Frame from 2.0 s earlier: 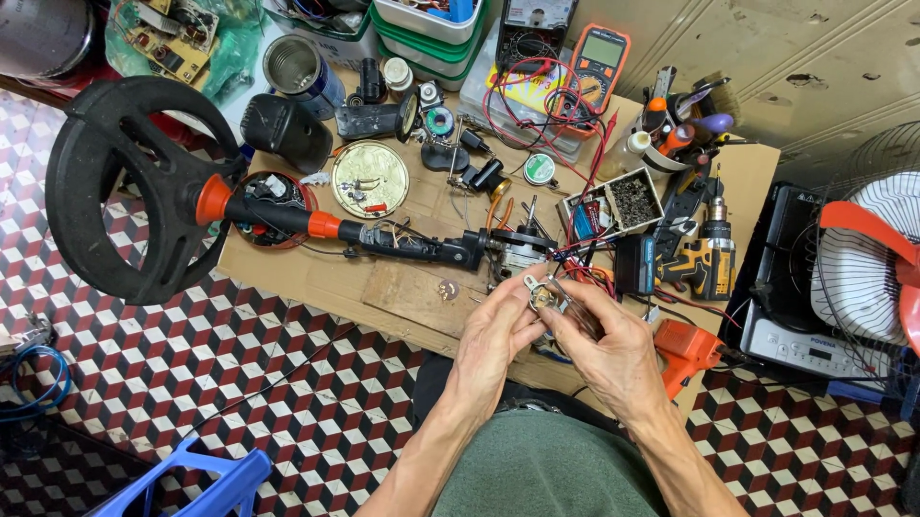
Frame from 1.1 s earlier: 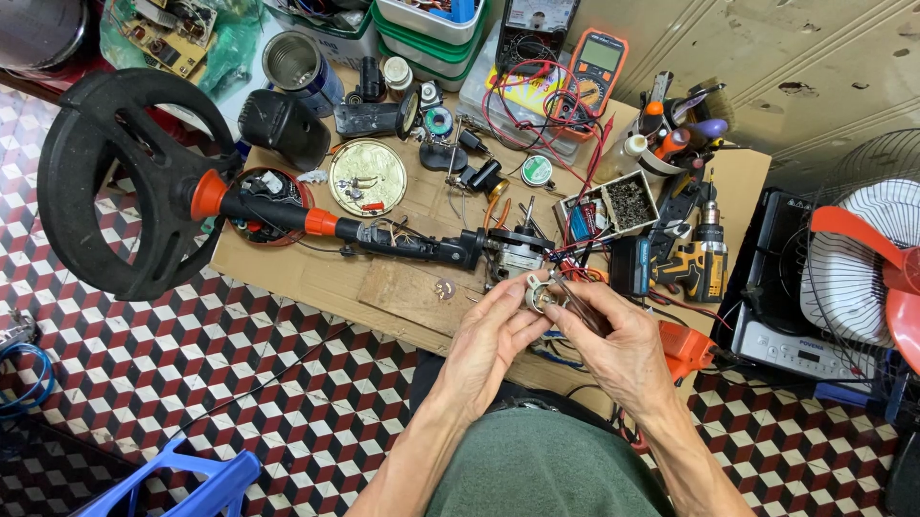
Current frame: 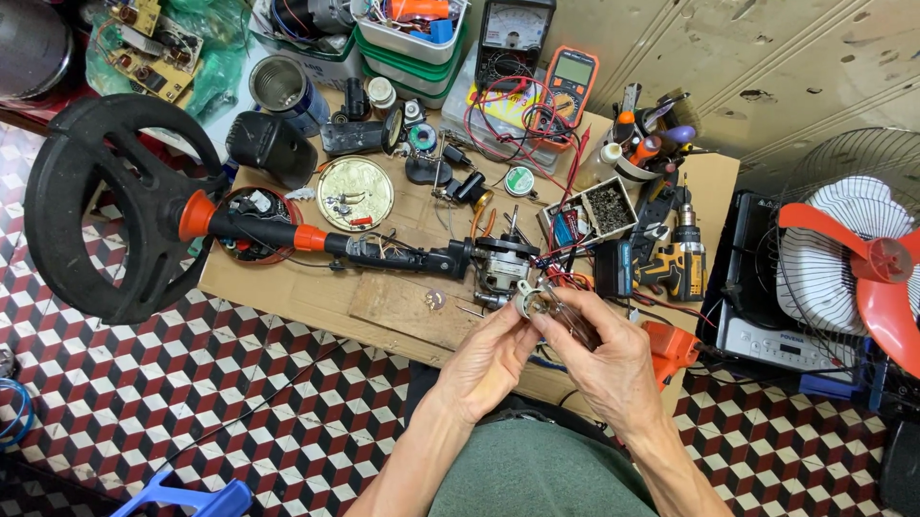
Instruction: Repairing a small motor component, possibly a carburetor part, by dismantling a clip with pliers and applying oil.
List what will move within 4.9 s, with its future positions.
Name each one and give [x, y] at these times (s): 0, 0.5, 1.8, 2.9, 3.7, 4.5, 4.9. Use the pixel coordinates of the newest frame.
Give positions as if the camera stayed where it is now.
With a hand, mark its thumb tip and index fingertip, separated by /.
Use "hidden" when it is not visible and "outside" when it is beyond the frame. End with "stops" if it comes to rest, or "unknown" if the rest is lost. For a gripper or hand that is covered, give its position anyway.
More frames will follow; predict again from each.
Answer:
small silver metal bearing bracket: [532, 302] [525, 301] [524, 294] [519, 296] [498, 282] [466, 260] [466, 249]
long metal tweezers: [571, 317] [567, 308] [559, 273] [563, 278] [595, 260] [580, 277] [620, 330]
left hand: [515, 303]/[529, 296] [510, 304]/[526, 297] [508, 297]/[521, 288] [506, 299]/[520, 294] [487, 288]/[504, 286] [443, 253]/[468, 243] [460, 253]/[471, 241]
right hand: [540, 324]/[545, 294] [542, 323]/[545, 297] [544, 300]/[542, 301] [545, 302]/[538, 296] [581, 291]/[574, 288] [575, 277]/[573, 288] [572, 320]/[576, 316]

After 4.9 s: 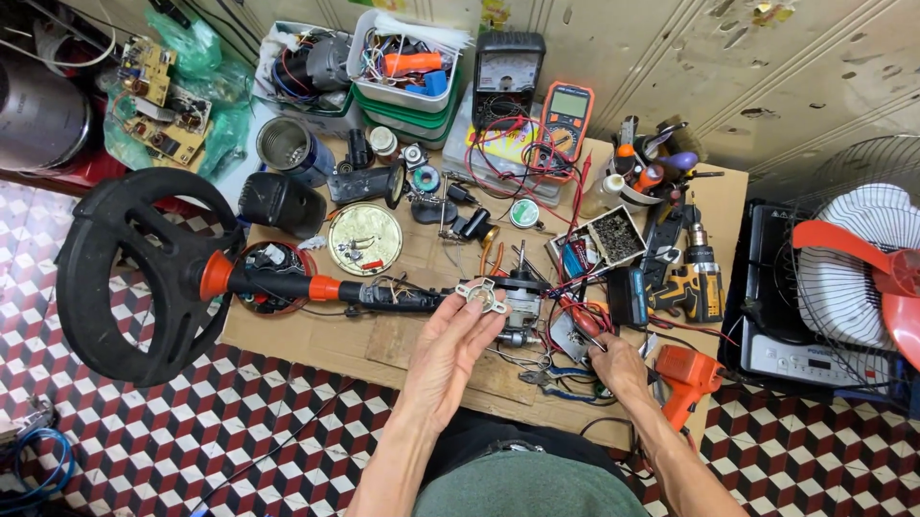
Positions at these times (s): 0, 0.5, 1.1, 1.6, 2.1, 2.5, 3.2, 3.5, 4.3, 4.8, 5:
small silver metal bearing bracket: [480, 297] [533, 322] [555, 349] [546, 338] [481, 297] [466, 283] [489, 301] [509, 325] [496, 335] stops
clear plastic oil bottle with needle cap: [604, 194] [604, 194] [604, 194] [604, 194] [604, 194] [598, 202] [663, 235] [726, 278] [673, 307] stops
left hand: [474, 303]/[485, 288] [523, 326]/[537, 317] [547, 358]/[560, 339] [539, 346]/[552, 335] [472, 299]/[484, 295] [455, 286]/[468, 283] [484, 307]/[493, 290] [504, 335]/[507, 311] [490, 348]/[489, 324] stops
right hand: [591, 347]/[595, 342] [593, 315]/[579, 302] [573, 350]/[567, 330] [560, 339]/[556, 324] [617, 223]/[586, 213] [618, 208]/[582, 201] [659, 261]/[635, 243] [663, 297]/[669, 259] [587, 321]/[633, 279] [580, 327]/[627, 281] [579, 326]/[625, 280]

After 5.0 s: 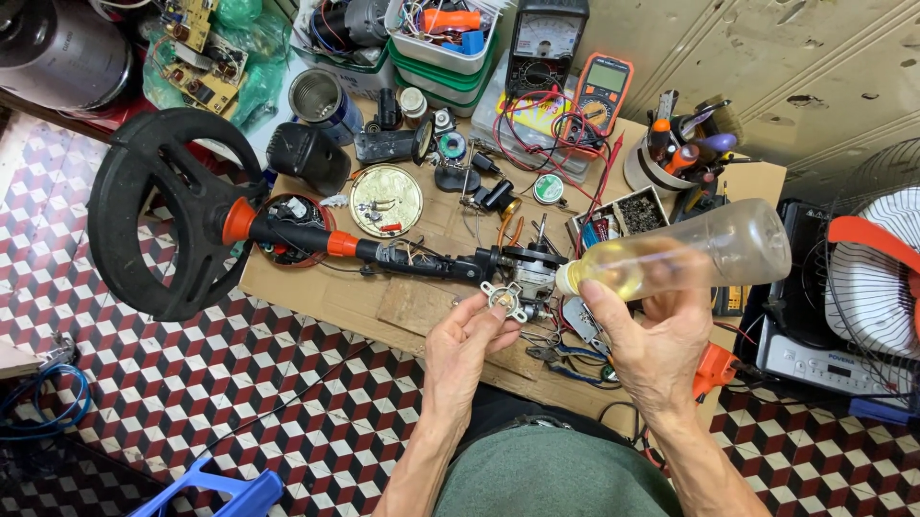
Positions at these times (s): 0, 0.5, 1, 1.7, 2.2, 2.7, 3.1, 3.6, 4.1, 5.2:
clear plastic oil bottle with needle cap: [680, 253] [685, 254] [682, 259] [677, 261] [687, 267] [696, 267] [679, 268] [680, 270] [685, 275] [678, 274]
right hand: [589, 288]/[641, 246] [591, 289]/[640, 248] [587, 292]/[636, 248] [587, 295]/[634, 253] [592, 299]/[640, 257] [599, 300]/[648, 260] [584, 302]/[632, 257] stops

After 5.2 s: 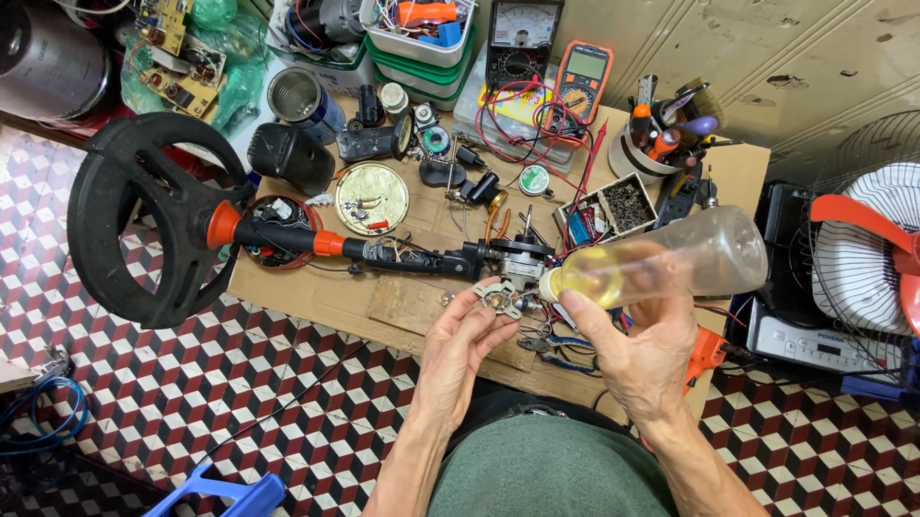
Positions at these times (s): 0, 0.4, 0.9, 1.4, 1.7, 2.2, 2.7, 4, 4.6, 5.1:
small silver metal bearing bracket: [499, 297] [504, 298] [506, 303] [507, 303] [506, 303] [507, 301] [508, 301] [440, 256] [472, 241] [485, 264]
clear plastic oil bottle with needle cap: [658, 261] [661, 261] [657, 259] [657, 258] [657, 258] [648, 256] [642, 255] [605, 184] [656, 182] [694, 208]
left hand: [486, 306]/[499, 281] [493, 310]/[504, 287] [494, 313]/[502, 288] [496, 313]/[503, 290] [495, 315]/[501, 291] [499, 315]/[499, 290] [500, 317]/[497, 291] [433, 264]/[445, 261] [459, 249]/[477, 246] [473, 272]/[484, 261]
right hand: [570, 300]/[620, 251] [573, 300]/[622, 252] [572, 298]/[617, 254] [572, 299]/[617, 255] [575, 299]/[619, 255] [570, 296]/[611, 254] [562, 298]/[604, 256] [633, 161]/[583, 187] [635, 201]/[616, 190] [642, 236]/[647, 207]

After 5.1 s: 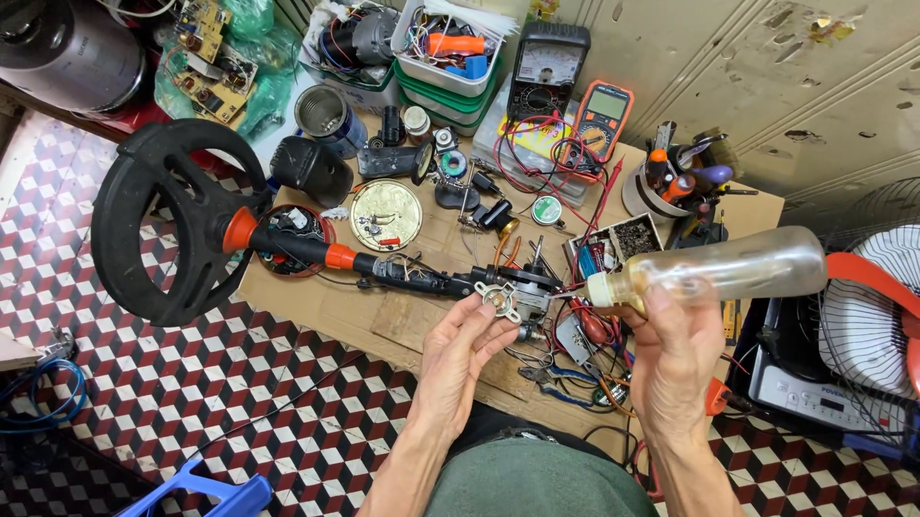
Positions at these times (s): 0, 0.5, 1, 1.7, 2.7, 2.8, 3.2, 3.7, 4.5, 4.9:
small silver metal bearing bracket: [497, 300] [501, 297] [505, 300] [510, 301] [508, 305] [508, 305] [499, 306] [494, 309] [475, 325] [452, 336]
clear plastic oil bottle with needle cap: [712, 270] [699, 292] [686, 290] [685, 288] [690, 292] [683, 292] [706, 296] [692, 282] [684, 297] [666, 306]
left hand: [485, 308]/[497, 297] [485, 307]/[502, 293] [489, 308]/[502, 295] [494, 310]/[508, 295] [492, 313]/[509, 296] [493, 312]/[510, 295] [485, 311]/[500, 296] [478, 314]/[492, 281] [487, 343]/[479, 308] [458, 356]/[461, 323]
right hand: [658, 294]/[664, 261] [623, 312]/[653, 274] [614, 310]/[646, 272] [615, 308]/[647, 271] [618, 313]/[649, 274] [616, 314]/[646, 275] [638, 315]/[654, 277] [670, 293]/[646, 272] [654, 311]/[634, 289] [609, 336]/[617, 291]

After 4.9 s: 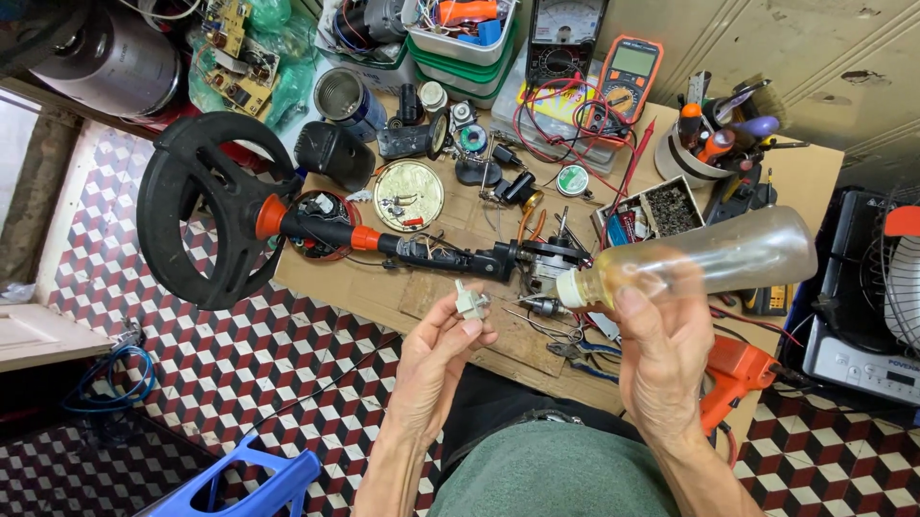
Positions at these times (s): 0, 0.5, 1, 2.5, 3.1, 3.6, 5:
small silver metal bearing bracket: [470, 303] [474, 305] [480, 306] [488, 308] [495, 310] [476, 291] [540, 248]
clear plastic oil bottle with needle cap: [693, 261] [674, 262] [669, 258] [679, 248] [672, 249] [664, 226] [684, 142]
left hand: [475, 322]/[480, 290] [478, 324]/[483, 295] [484, 324]/[488, 295] [498, 336]/[494, 293] [506, 338]/[498, 292] [484, 315]/[474, 279] [552, 271]/[537, 232]
right hand: [629, 295]/[641, 250] [606, 297]/[632, 253] [604, 293]/[626, 256] [615, 286]/[633, 250] [610, 286]/[627, 250] [677, 227]/[644, 226] [621, 266]/[603, 257]

